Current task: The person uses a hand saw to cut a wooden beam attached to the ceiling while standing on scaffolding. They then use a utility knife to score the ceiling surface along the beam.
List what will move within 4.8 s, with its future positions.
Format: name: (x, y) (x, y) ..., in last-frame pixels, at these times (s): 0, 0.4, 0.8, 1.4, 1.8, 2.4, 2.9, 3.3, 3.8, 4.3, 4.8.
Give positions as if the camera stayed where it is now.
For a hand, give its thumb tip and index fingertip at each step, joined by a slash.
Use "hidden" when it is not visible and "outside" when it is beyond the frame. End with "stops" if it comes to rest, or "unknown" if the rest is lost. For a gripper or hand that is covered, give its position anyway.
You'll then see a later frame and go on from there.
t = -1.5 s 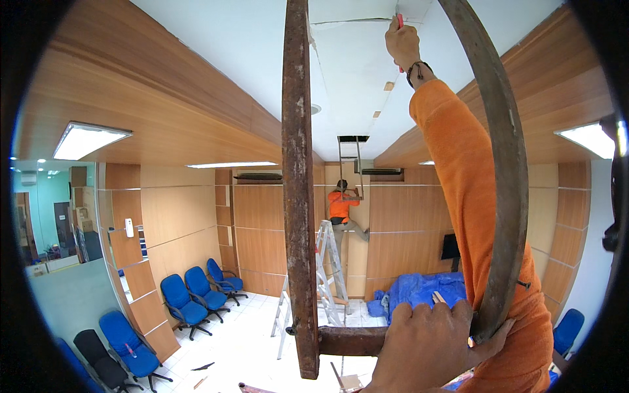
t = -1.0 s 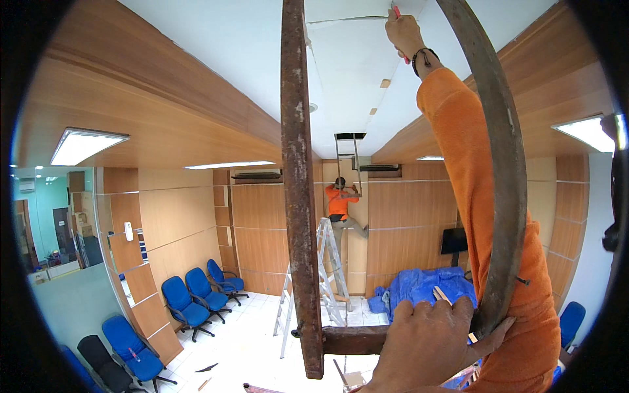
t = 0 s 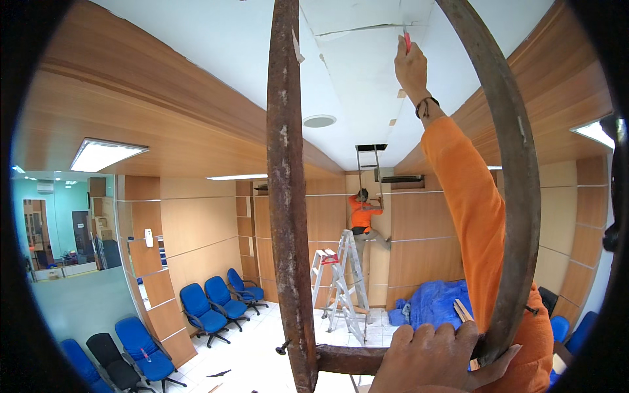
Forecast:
red utility knife: (407, 42) (407, 37) (406, 36) (406, 34) (406, 33) (406, 31) (408, 28) (410, 45) (401, 30) (403, 30) (408, 27)
left hand: (512, 340)/(460, 329) (510, 336)/(458, 326) (513, 336)/(462, 325) (513, 338)/(463, 328) (512, 342)/(462, 331) (504, 354)/(457, 341) (506, 355)/(459, 343) (513, 357)/(462, 345) (518, 346)/(464, 334) (518, 336)/(464, 326) (510, 346)/(459, 335)
right hand: (399, 43)/(403, 56) (398, 33)/(401, 45) (398, 32)/(402, 44) (397, 30)/(401, 41) (397, 29)/(400, 41) (396, 26)/(401, 43) (400, 23)/(408, 36) (395, 25)/(406, 28) (392, 27)/(397, 31) (395, 29)/(400, 39) (401, 27)/(407, 47)

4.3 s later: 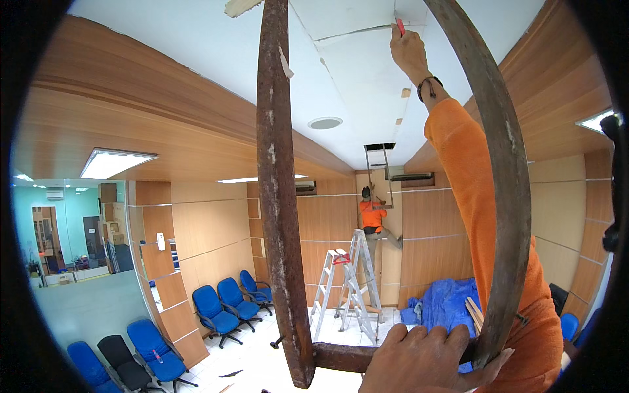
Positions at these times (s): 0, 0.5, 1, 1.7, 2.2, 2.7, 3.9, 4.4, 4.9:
red utility knife: (401, 28) (405, 26) (422, 95) (403, 36) (401, 33) stops
left hand: (513, 340)/(460, 327) (505, 350)/(455, 336) (507, 347)/(457, 333) (509, 338)/(462, 326) (506, 340)/(459, 328) (501, 349)/(455, 336) (501, 352)/(451, 343) stops
right hand: (393, 29)/(399, 38) (398, 26)/(405, 46) (411, 87)/(418, 104) (392, 35)/(400, 43) (389, 33)/(400, 42) (393, 31)/(399, 48) (397, 27)/(404, 45) (392, 26)/(402, 38) (392, 29)/(400, 38)

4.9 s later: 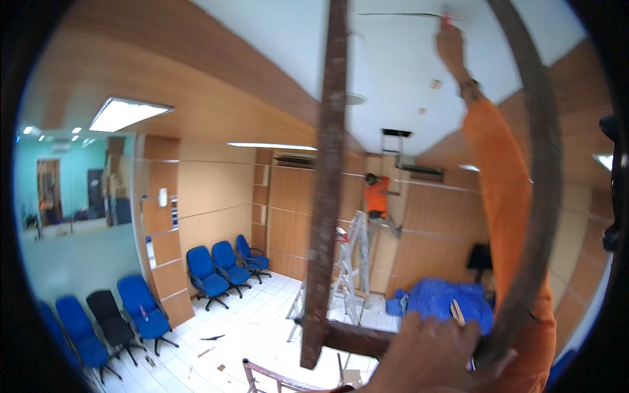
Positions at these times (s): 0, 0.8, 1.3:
red utility knife: (445, 23) (416, 249) (465, 110)
left hand: (500, 356)/(457, 335) (490, 346)/(459, 325) (496, 359)/(457, 334)
right hand: (435, 20)/(441, 30) (424, 225)/(427, 230) (462, 118)/(464, 119)

